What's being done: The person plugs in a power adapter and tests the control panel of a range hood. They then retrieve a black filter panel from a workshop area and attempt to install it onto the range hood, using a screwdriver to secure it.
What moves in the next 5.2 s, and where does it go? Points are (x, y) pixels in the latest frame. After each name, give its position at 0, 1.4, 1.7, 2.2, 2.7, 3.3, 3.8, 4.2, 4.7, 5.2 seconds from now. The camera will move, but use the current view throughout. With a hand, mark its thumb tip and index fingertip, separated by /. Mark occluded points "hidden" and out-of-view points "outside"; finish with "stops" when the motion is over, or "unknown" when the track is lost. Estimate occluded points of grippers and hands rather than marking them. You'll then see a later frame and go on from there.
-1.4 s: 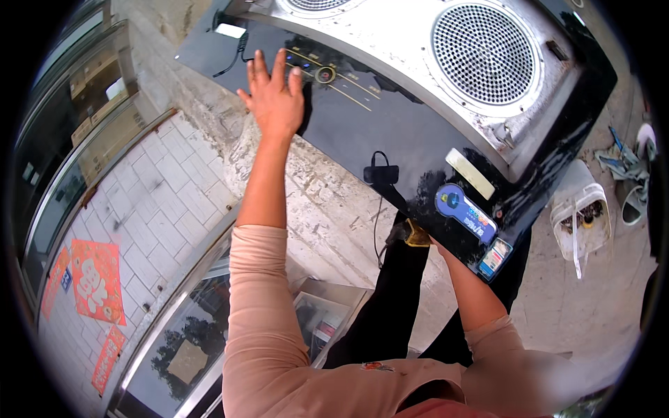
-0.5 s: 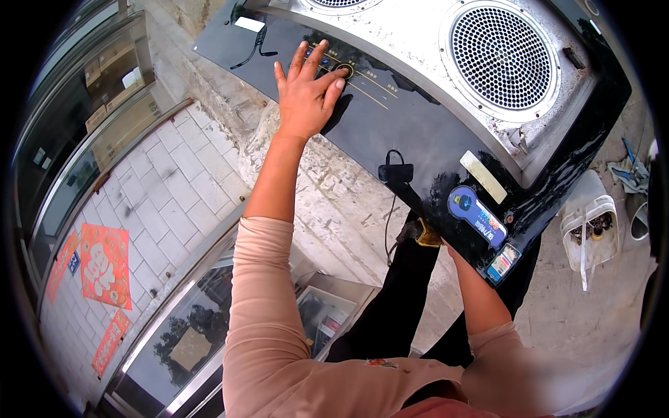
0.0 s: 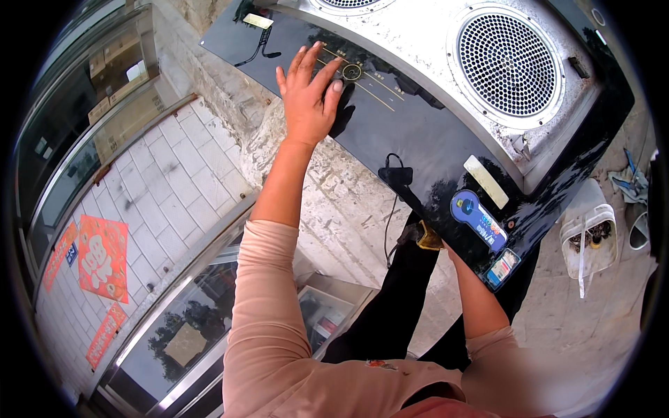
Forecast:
yellow extension socket with black cable: (429, 238) (402, 313) (401, 359) outside outside outside outside outside (493, 368) (493, 368)
range hood's black power cord with plug: (387, 236) (389, 207) stops
left hand: (341, 85)/(343, 68) (289, 232)/(277, 219) (372, 320)/(363, 299) (411, 382)/(407, 378) (465, 403)/(465, 400) outside outside outside outside (472, 414)/(471, 409)
right hand: (442, 214)/(450, 209) (394, 291)/(409, 287) (390, 342)/(397, 330) outside outside outside (440, 410)/(438, 404) (441, 410)/(439, 405) outside outside

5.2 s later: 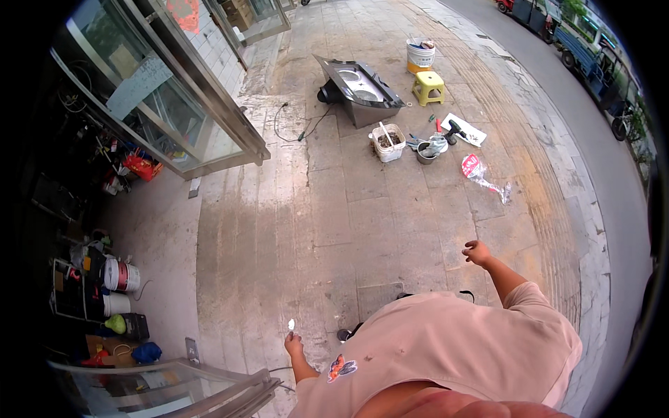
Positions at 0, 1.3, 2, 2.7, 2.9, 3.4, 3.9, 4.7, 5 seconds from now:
left hand: (296, 332)/(293, 330) (340, 305)/(340, 306) (189, 245)/(188, 247) (170, 261)/(173, 264) (128, 251)/(130, 255) (110, 231)/(111, 235) (100, 242)/(102, 244) (85, 227)/(86, 229) (86, 229)/(86, 231)
right hand: (464, 255)/(466, 248) (390, 105)/(390, 107) (242, 150)/(245, 149) (149, 172)/(150, 172) (159, 151)/(162, 150) (127, 161)/(129, 161) (105, 176)/(107, 176) (93, 174)/(94, 174) (94, 178)/(95, 177)

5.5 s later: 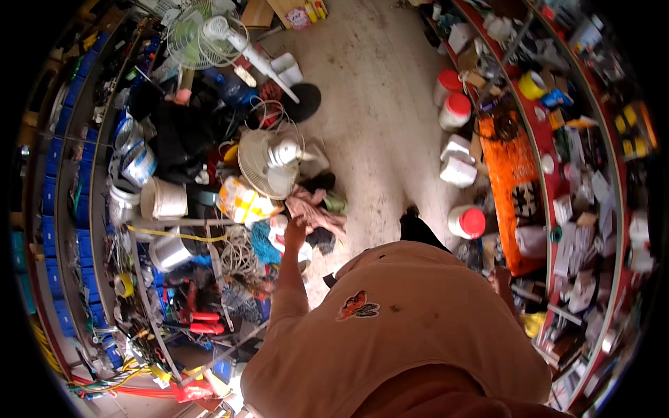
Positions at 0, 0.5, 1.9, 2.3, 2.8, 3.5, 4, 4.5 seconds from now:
left hand: (305, 221)/(301, 217) (296, 165)/(293, 167) outside outside outside outside outside outside
right hand: (487, 272)/(491, 272) (438, 51)/(439, 50) outside outside outside outside outside outside

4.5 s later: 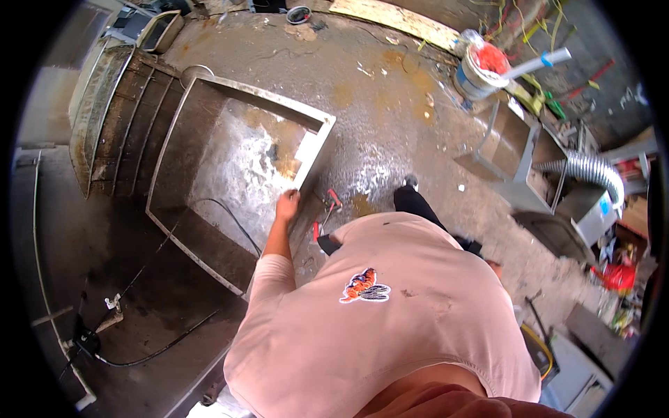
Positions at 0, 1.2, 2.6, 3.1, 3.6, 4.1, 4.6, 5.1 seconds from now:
black filter panel with two pinwheel vents: hidden outside outside outside outside outside outside (427, 6)
left hand: (298, 195)/(296, 192) outside outside outside outside outside outside outside
right hand: (489, 260)/(483, 262) outside outside outside outside outside outside (393, 37)/(409, 32)

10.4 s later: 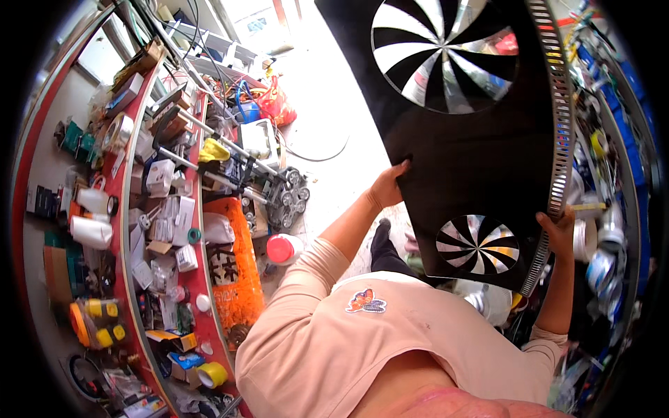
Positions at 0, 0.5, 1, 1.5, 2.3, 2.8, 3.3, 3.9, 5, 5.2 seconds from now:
black filter panel with two pinwheel vents: (476, 157) (420, 5) outside outside outside outside outside outside outside outside
left hand: (405, 160)/(424, 160) outside outside outside outside outside outside outside outside outside
right hand: (539, 214)/(547, 217) (478, 42)/(486, 43) (446, 1)/outside outside outside outside outside outside outside outside

